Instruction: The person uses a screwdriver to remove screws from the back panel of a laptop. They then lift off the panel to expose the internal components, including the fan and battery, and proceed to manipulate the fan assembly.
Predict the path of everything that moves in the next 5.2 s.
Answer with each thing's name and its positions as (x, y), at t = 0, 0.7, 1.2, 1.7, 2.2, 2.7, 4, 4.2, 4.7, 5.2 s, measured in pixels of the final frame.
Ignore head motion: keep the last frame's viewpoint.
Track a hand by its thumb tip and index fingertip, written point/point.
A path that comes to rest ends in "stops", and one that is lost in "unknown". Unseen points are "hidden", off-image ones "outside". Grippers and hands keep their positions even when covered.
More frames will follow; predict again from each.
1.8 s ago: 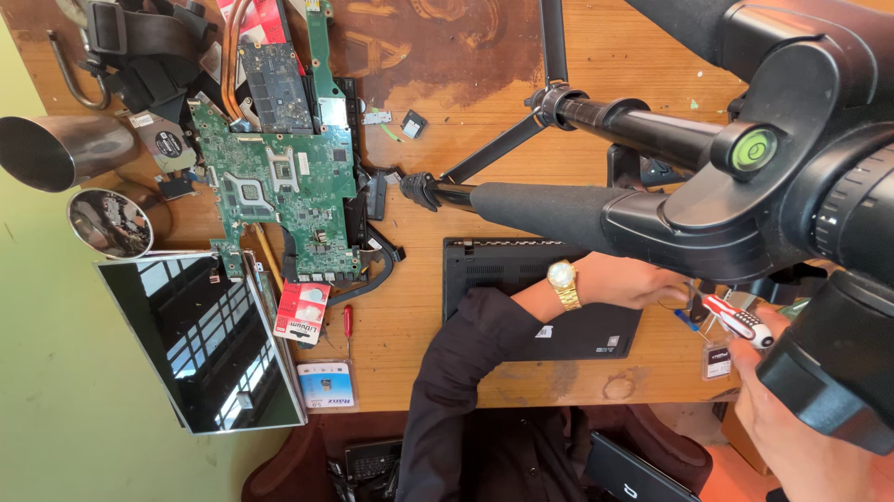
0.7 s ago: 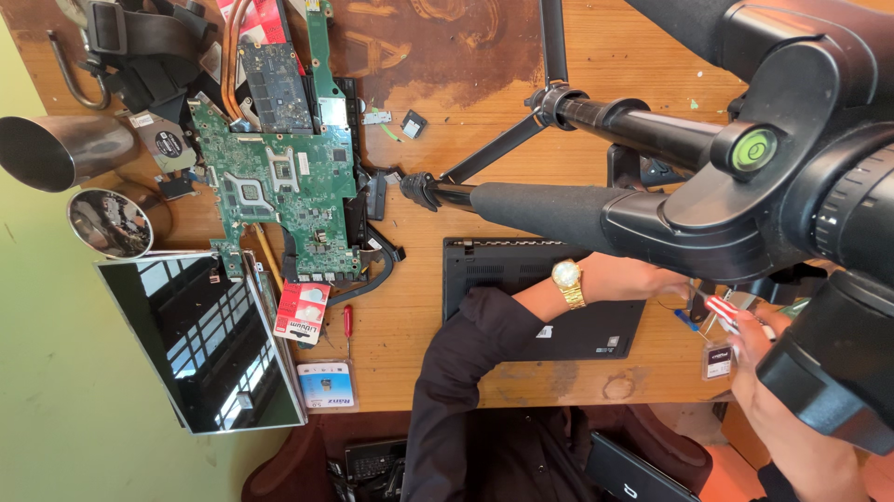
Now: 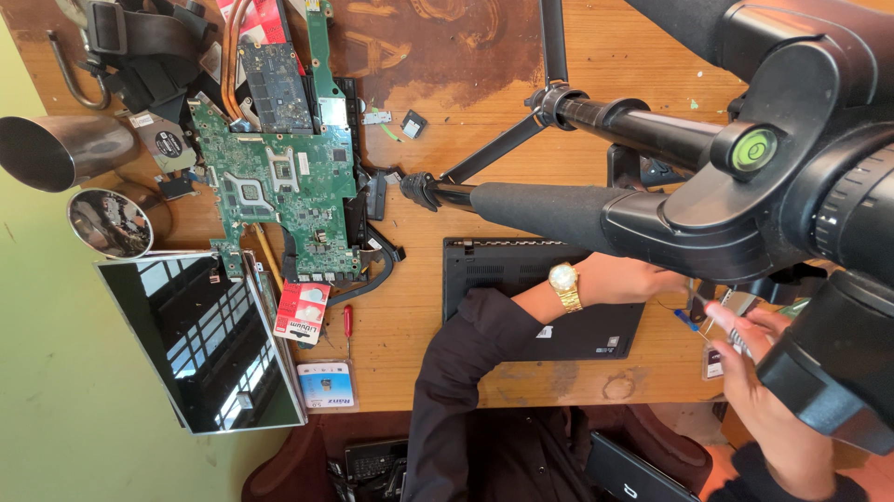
red and white screwdriver: (721, 317) (711, 367) (706, 367) (708, 381) (704, 374) (704, 370) (666, 349) (649, 353) (653, 347) (627, 328)
left hand: (665, 285)/(686, 283) (651, 333)/(644, 324) (649, 331)/(642, 323) (655, 339)/(653, 333) (657, 337)/(665, 332) (653, 345)/(668, 333) (609, 303)/(612, 298) (606, 311)/(606, 302) (606, 306)/(608, 295) (598, 298)/(603, 295)
right hand: (714, 344)/(732, 321) (730, 387)/(750, 383) (723, 391)/(767, 395) (707, 418)/(711, 386) (710, 409)/(712, 374) (728, 415)/(708, 384) (687, 375)/(704, 382) (663, 370)/(679, 383) (659, 375)/(686, 381) (651, 377)/(685, 367)

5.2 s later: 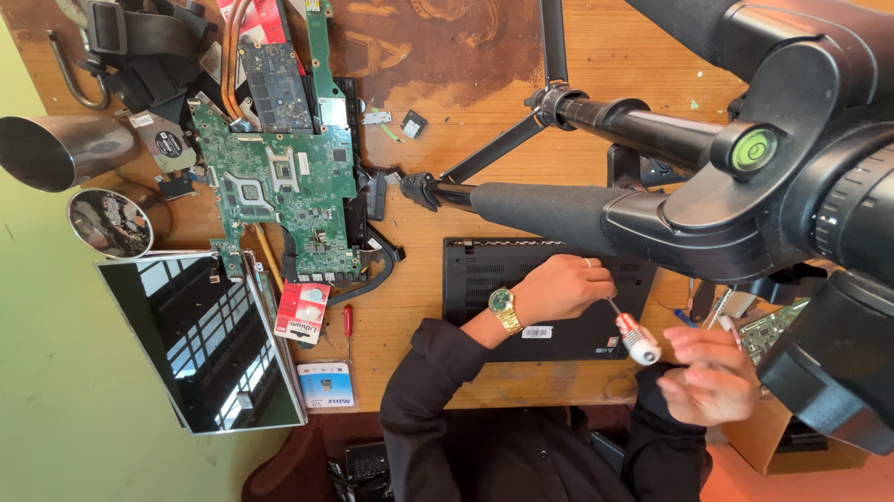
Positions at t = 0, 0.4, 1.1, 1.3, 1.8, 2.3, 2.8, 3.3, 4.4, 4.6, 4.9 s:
red and white screwdriver: (629, 328) (654, 345) (651, 349) (647, 342) (646, 344) (646, 350) (648, 342) (636, 346) (592, 321) stops
left hand: (599, 298)/(605, 295) (603, 302)/(614, 297) (613, 307)/(619, 304) (616, 313)/(623, 302) (614, 311)/(622, 304) (613, 309)/(614, 303) (611, 308)/(613, 295) (607, 311)/(617, 306) (549, 284)/(566, 272) (546, 277)/(564, 268) (552, 276)/(564, 267)
right hand: (652, 377)/(687, 367) (626, 357)/(657, 345) (669, 390)/(667, 357) (668, 378)/(677, 355) (691, 402)/(679, 369) (652, 402)/(666, 381) (694, 395)/(701, 368) (655, 393)/(665, 372) (591, 348)/(623, 361) (594, 353)/(622, 360) (605, 359)/(619, 359)

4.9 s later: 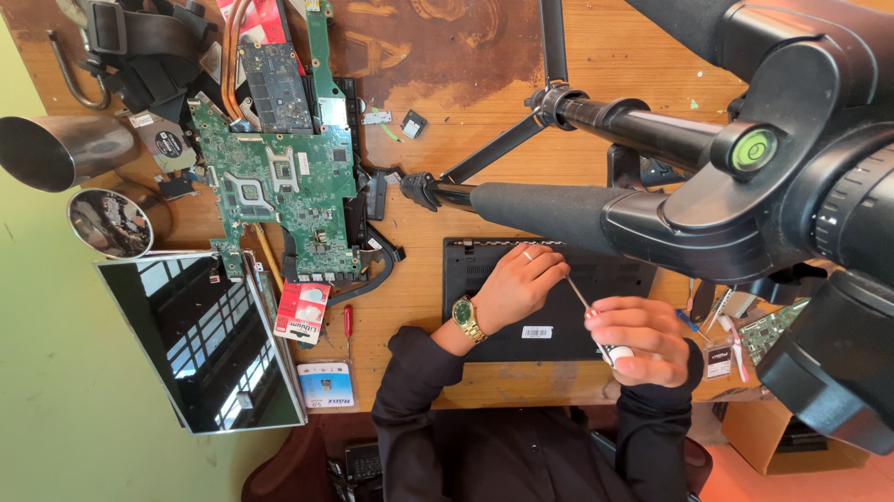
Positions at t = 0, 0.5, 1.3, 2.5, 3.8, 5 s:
red and white screwdriver: (592, 317) (605, 319) (604, 318) (594, 321) (597, 324) (519, 361)
left hand: (552, 276)/(564, 268) (573, 282)/(569, 272) (575, 293)/(577, 284) (582, 295)/(575, 291) (569, 301)/(586, 290) (499, 310)/(506, 300)
right hand: (605, 360)/(619, 359) (615, 366)/(642, 353) (628, 356)/(638, 343) (601, 376)/(617, 373) (605, 364)/(624, 358) (527, 409)/(537, 411)

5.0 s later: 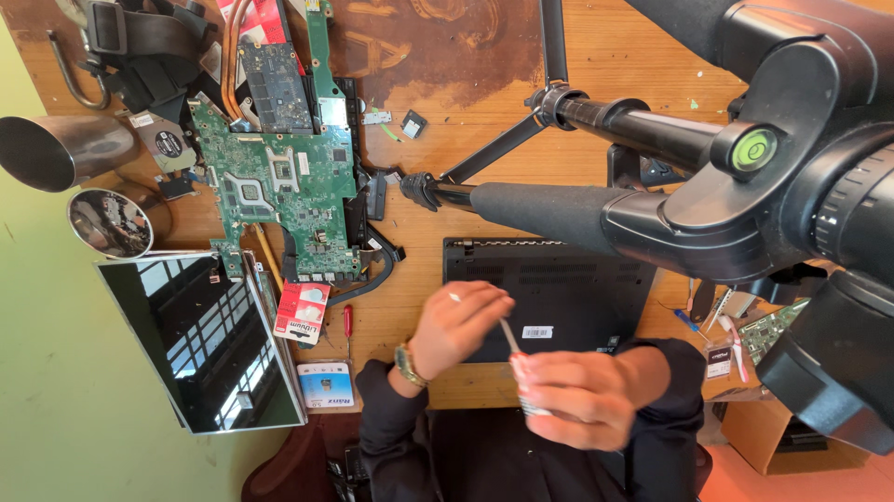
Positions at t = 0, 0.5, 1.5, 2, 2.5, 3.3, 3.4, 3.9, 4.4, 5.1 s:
red and white screwdriver: (518, 361) (453, 318) (465, 333) (462, 319) (461, 312) (500, 350) (487, 367) (473, 351) (484, 354) (493, 372)
left hand: (498, 309)/(506, 300) (458, 273)/(458, 268) (467, 279)/(461, 277) (466, 275)/(460, 261) (461, 288)/(446, 244) (455, 276)/(460, 255) (456, 276)/(458, 253) (460, 287)/(437, 279) (458, 291)/(438, 294) (457, 290)/(439, 295)
right hand: (526, 409)/(536, 410) (453, 364)/(435, 362) (462, 385)/(457, 387) (461, 350)/(453, 361) (453, 351)/(453, 359) (513, 402)/(524, 398) (493, 407)/(498, 411) (478, 392)/(478, 399) (492, 405)/(492, 413) (501, 420)/(511, 436)

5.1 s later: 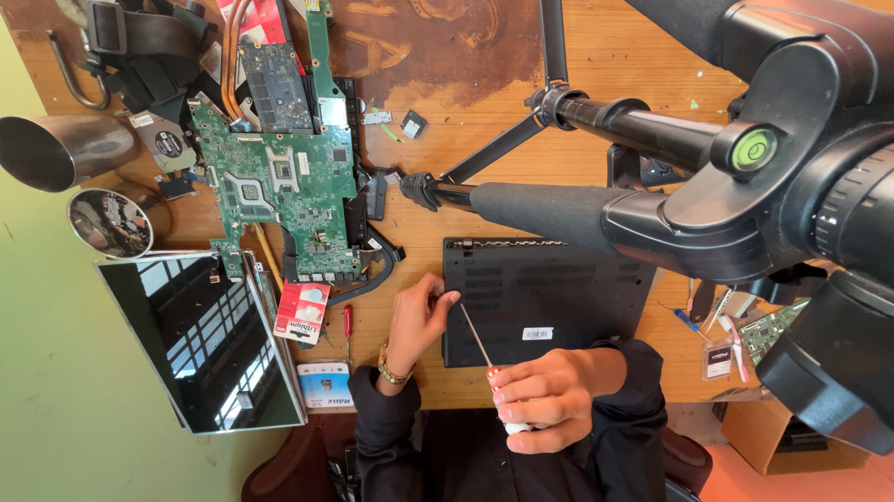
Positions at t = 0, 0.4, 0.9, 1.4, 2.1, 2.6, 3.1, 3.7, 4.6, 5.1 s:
red and white screwdriver: (493, 372) (495, 375) (496, 372) (497, 372) (498, 375) (482, 386) (471, 389) (473, 382) (474, 392) (475, 389)
left hand: (458, 291)/(440, 295) (455, 302)/(444, 296) (453, 304)/(448, 298) (448, 299)/(444, 299) (454, 304)/(447, 291) (459, 335)/(454, 318) (460, 347)/(464, 348) (464, 331)/(440, 309) (452, 320)/(442, 314) (449, 316)/(447, 310)
right hand: (502, 420)/(511, 437) (504, 425)/(513, 440) (514, 421)/(519, 433) (511, 417)/(518, 432) (511, 418)/(518, 436) (489, 438)/(487, 446) (476, 439)/(474, 442) (481, 431)/(474, 429) (484, 442)/(487, 440) (485, 440)/(487, 439)

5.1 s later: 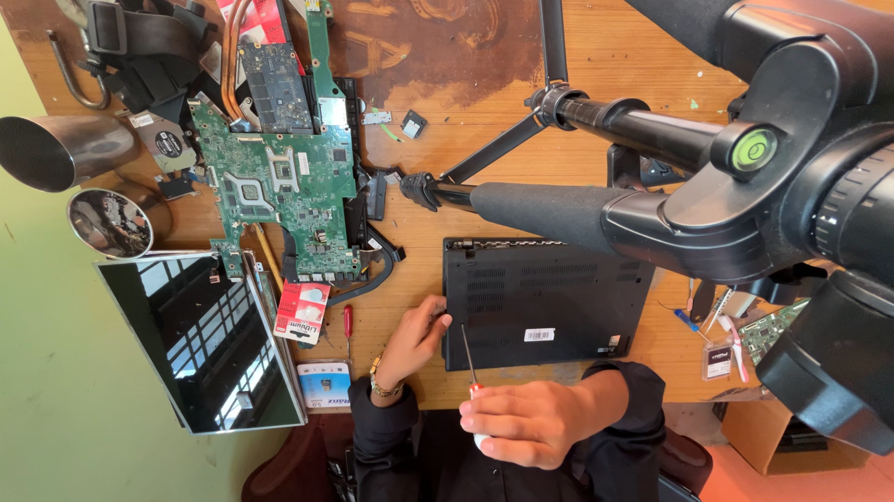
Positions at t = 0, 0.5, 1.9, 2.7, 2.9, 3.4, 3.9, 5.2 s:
red and white screwdriver: (475, 389) (476, 382) (476, 383) (472, 383) (471, 390) (458, 424) (459, 422) (460, 444)
left hand: (449, 316)/(447, 310) (450, 322)/(431, 332) (471, 348)/(469, 346) (467, 354)/(472, 342) (470, 354)/(469, 346) (452, 404)/(456, 396) (452, 404)/(455, 395) (461, 391)/(457, 389)
right hand: (485, 440)/(487, 439) (481, 428)/(483, 431) (475, 425)/(483, 426) (477, 428)/(479, 425) (471, 424)/(469, 424) (460, 464)/(447, 471) (465, 473)/(449, 471) (461, 449)/(451, 441)

